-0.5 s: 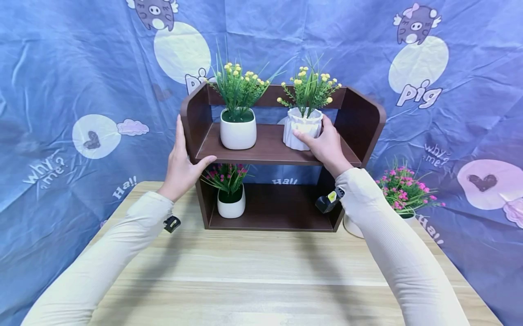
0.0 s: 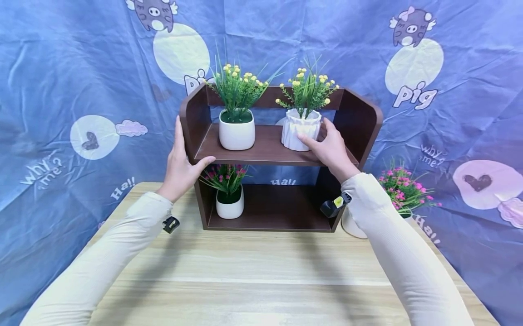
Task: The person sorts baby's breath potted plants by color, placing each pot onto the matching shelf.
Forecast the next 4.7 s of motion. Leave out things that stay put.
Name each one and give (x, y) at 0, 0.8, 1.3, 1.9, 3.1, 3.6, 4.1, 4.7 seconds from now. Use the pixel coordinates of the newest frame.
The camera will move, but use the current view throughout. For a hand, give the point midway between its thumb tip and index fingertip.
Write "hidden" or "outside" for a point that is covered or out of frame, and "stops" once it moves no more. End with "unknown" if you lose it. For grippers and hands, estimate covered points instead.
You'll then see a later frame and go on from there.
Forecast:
pink flowers in square white pot: (352, 223) (352, 223) (352, 223) (352, 223) (362, 208) stops
right hand: (317, 124) (344, 147) (356, 169) (358, 213) (376, 226) (371, 218) stops

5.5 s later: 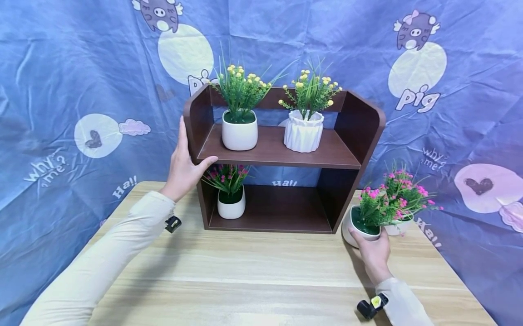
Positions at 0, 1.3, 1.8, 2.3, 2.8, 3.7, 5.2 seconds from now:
pink flowers in square white pot: (369, 217) (366, 230) (361, 234) (344, 235) (325, 233) (293, 216) (272, 193)
right hand: (374, 227) (370, 241) (367, 246) (349, 249) (330, 245) (298, 228) (276, 201)

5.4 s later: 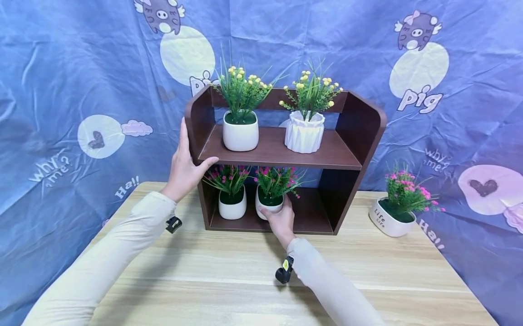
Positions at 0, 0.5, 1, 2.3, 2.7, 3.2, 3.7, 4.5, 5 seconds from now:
right hand: (275, 200) (274, 199) (275, 200) (279, 201) (283, 205) (288, 216) (297, 225) (328, 239) (349, 243)

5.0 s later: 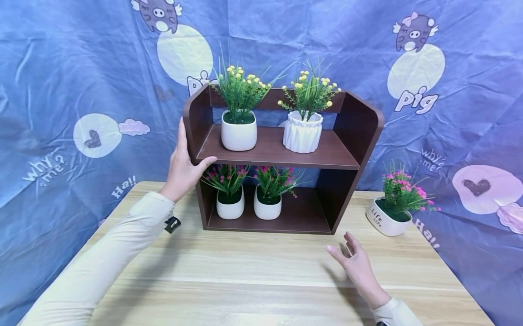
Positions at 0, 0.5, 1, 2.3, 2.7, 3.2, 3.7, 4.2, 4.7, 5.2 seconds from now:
pink flowers in oval white "Life" pot: (395, 210) (395, 210) (395, 210) (395, 210) (395, 209) (395, 209) (395, 209) (394, 210) (391, 214) (385, 219)
right hand: (347, 242) (378, 236) (397, 231) (411, 222) (407, 220) (406, 220) (407, 220) (405, 221) (402, 225) (398, 233)

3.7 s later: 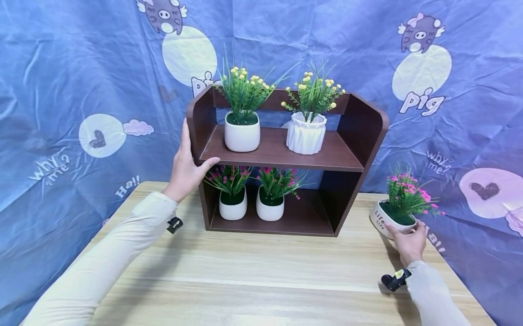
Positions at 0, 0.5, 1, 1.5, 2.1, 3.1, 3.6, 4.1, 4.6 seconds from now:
pink flowers in oval white "Life" pot: (400, 212) (399, 213) (395, 217) (390, 222) (376, 230) (359, 237) (349, 240) (334, 236) (321, 232)
right hand: (412, 223) (409, 224) (406, 228) (402, 236) (390, 246) (371, 254) (361, 257) (349, 251) (337, 247)

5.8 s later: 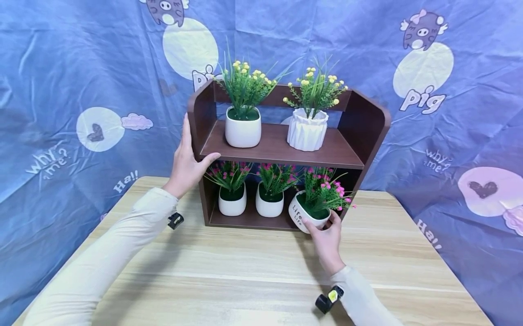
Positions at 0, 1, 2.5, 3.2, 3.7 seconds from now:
pink flowers in oval white "Life" pot: (315, 205) (315, 204) (311, 194) stops
right hand: (322, 216) (325, 218) (318, 206) stops

